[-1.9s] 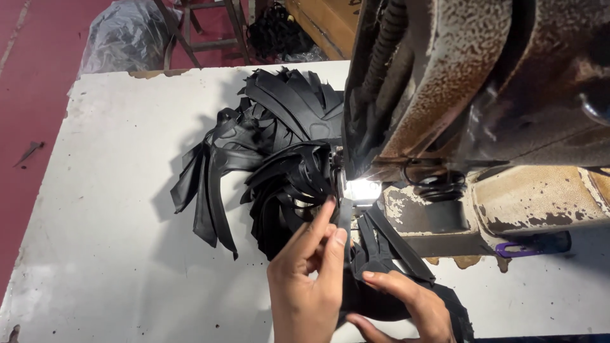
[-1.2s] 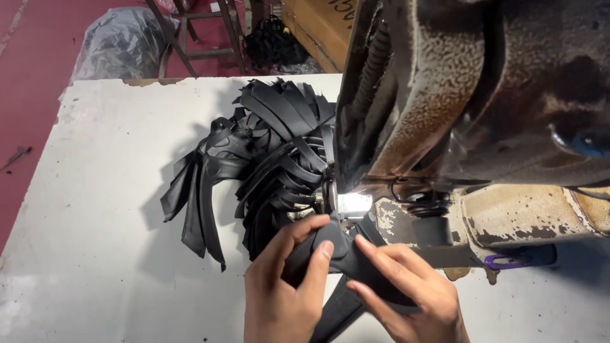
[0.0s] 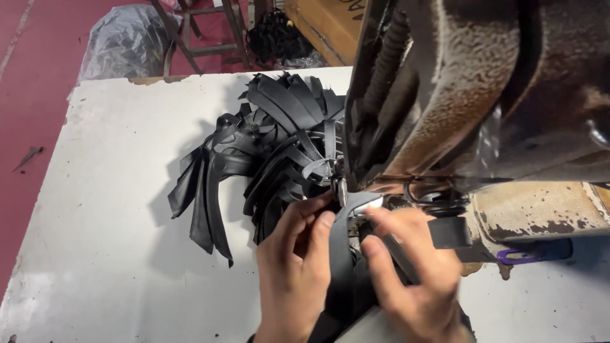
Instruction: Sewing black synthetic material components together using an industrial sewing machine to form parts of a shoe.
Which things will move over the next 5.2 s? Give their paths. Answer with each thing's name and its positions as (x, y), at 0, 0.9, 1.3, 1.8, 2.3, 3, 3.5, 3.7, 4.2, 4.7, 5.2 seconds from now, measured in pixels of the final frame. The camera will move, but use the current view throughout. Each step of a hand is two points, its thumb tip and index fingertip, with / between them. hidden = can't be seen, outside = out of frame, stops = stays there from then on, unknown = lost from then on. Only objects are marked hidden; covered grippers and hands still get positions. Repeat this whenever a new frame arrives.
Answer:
black Y-shaped shoe strap piece: (343, 217) (342, 200) (329, 185) (323, 171) (299, 161) (299, 161) hidden hidden hidden hidden hidden
black Y-shaped shoe strap piece: (368, 293) (368, 293) (368, 293) (383, 279) (386, 286) (357, 275) (348, 238) (353, 231) (354, 226) (338, 223) (349, 234)
left hand: (328, 220)/(331, 202) (314, 212)/(333, 194) (343, 230)/(340, 199) (350, 213)/(344, 187) (375, 287)/(367, 266) (343, 220)/(337, 180) (336, 238)/(332, 208) (332, 221)/(336, 194) (319, 215)/(336, 195) (326, 221)/(323, 206) (320, 213)/(330, 197)
right hand: (368, 247)/(373, 208) (366, 240)/(363, 199) (392, 219)/(385, 193) (383, 302)/(390, 261) (396, 328)/(405, 294) (355, 315)/(362, 263) (363, 283)/(373, 233) (359, 273)/(371, 222) (353, 257)/(362, 209) (355, 263)/(357, 220) (353, 268)/(361, 217)

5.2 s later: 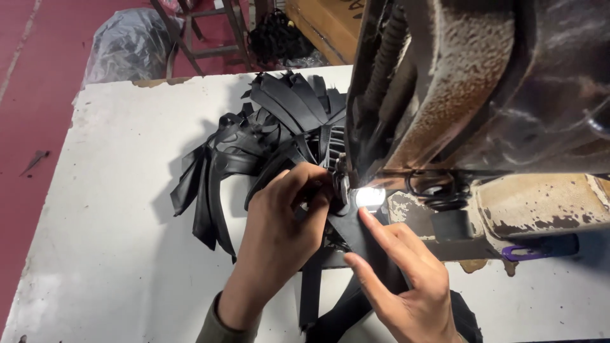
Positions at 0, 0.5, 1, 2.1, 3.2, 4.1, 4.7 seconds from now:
black Y-shaped shoe strap piece: (347, 221) (339, 188) (317, 174) (314, 157) (314, 157) (314, 157) hidden
black Y-shaped shoe strap piece: (355, 300) (355, 300) (355, 300) (386, 288) (425, 326) (362, 304) (354, 249)
pile of black shoe strap pieces: (269, 154) (269, 154) (269, 154) (271, 160) (271, 132) (270, 123) (270, 123)
left hand: (320, 205)/(330, 189) (317, 204)/(331, 190) (342, 225)/(335, 195) (318, 231)/(310, 210) (290, 205)/(267, 186) (344, 247)/(340, 211) (337, 252)/(339, 217)
right hand: (353, 259)/(360, 209) (369, 228)/(367, 187) (371, 242)/(357, 202) (395, 292)/(396, 250) (415, 329)/(423, 277) (355, 328)/(375, 285) (367, 299)/(371, 246)

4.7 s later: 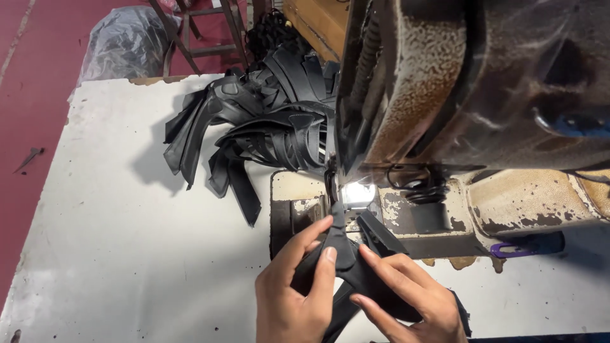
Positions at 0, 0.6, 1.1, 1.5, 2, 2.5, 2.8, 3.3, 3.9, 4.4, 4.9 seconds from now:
black Y-shaped shoe strap piece: (343, 257) (337, 227) (346, 219) (331, 221) (336, 221) (325, 200) (304, 194) (309, 143) (287, 156) stops
black Y-shaped shoe strap piece: (348, 305) (348, 305) (348, 305) (348, 305) (348, 305) (348, 305) (348, 305) (381, 276) (377, 292) (368, 294) (343, 291)
left hand: (328, 259)/(329, 223) (320, 223)/(328, 198) (313, 213)/(326, 194) (320, 226)/(317, 208) (311, 207)/(320, 189) (311, 219)/(323, 206) (322, 236)/(319, 219) (345, 224)/(336, 200) (381, 288)/(372, 264) (366, 282)/(361, 268) (334, 237)/(331, 196)
right hand: (359, 307)/(363, 253) (345, 270)/(357, 220) (350, 248)/(357, 199) (345, 260)/(349, 214) (338, 265)/(350, 214) (366, 230)/(359, 197) (388, 222)/(366, 198) (378, 305)/(385, 264) (384, 328)/(396, 301) (368, 325)/(368, 316) (344, 326)/(354, 281)

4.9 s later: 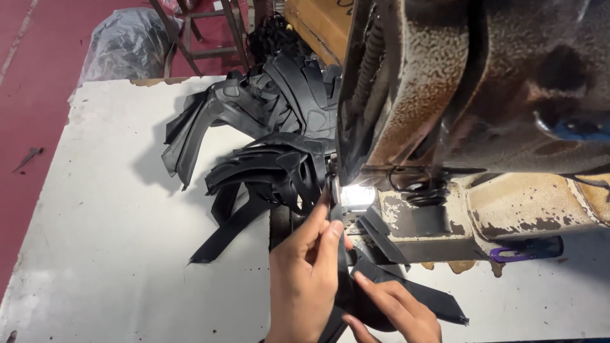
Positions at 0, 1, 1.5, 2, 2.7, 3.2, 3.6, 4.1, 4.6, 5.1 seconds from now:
black Y-shaped shoe strap piece: (351, 281) (344, 220) (350, 207) (336, 205) (333, 189) (322, 197) (306, 174) (305, 152) stops
black Y-shaped shoe strap piece: (391, 281) (391, 281) (391, 281) (391, 281) (391, 281) (391, 281) (375, 279) (387, 279) (359, 302) (353, 273)
left hand: (338, 232)/(335, 192) (323, 212)/(330, 187) (314, 207)/(329, 188) (323, 211)/(323, 193) (322, 216)/(333, 200) (345, 237)/(338, 208) (353, 224)/(344, 207) (368, 270)/(353, 225) (344, 255)/(336, 211) (337, 233)/(331, 198)
right hand: (346, 323)/(356, 277) (341, 260)/(356, 214) (349, 236)/(358, 194) (360, 257)/(353, 220) (373, 219)/(369, 193) (394, 215)/(388, 192) (382, 306)/(377, 263) (399, 308)/(405, 270) (344, 333)/(361, 291) (353, 311)/(361, 260)

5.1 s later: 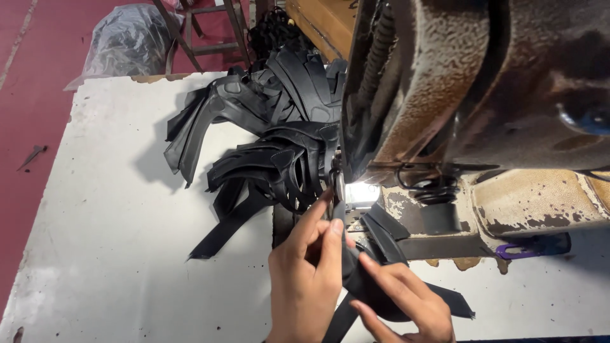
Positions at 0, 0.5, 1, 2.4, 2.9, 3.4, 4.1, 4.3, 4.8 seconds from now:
black Y-shaped shoe strap piece: (355, 272) (344, 225) (359, 206) (329, 193) (317, 189) (304, 160) (302, 143) stops
black Y-shaped shoe strap piece: (386, 262) (386, 262) (386, 262) (386, 262) (386, 262) (373, 264) (382, 298) (363, 299) (358, 263)
left hand: (338, 231)/(332, 195) (326, 218)/(330, 199) (324, 200)/(340, 171) (314, 205)/(327, 194) (339, 228)/(332, 199) (344, 214)/(329, 196) (376, 277)/(378, 273) (353, 253)/(347, 207) (340, 220)/(339, 181)
right hand: (355, 310)/(363, 257) (355, 272)/(366, 221) (354, 247)/(364, 200) (361, 223)/(359, 184) (394, 195)/(380, 181) (386, 289)/(382, 250) (395, 331)/(404, 313) (358, 332)/(376, 299) (355, 306)/(365, 259)

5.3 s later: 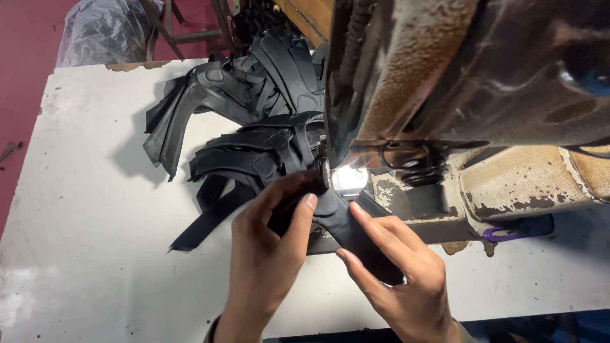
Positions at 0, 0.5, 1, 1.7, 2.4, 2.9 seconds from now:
black Y-shaped shoe strap piece: (328, 208) (343, 196) (323, 192) (325, 181) (296, 176) (309, 148)
left hand: (309, 205)/(317, 183) (308, 185)/(321, 160) (313, 200)/(310, 186) (300, 188)/(316, 174) (322, 208)/(313, 192) (368, 270)/(340, 223)
right hand: (342, 258)/(352, 208) (342, 234)/(348, 186) (349, 221)/(348, 182) (347, 219)/(346, 173) (350, 236)/(331, 192) (362, 240)/(334, 198)

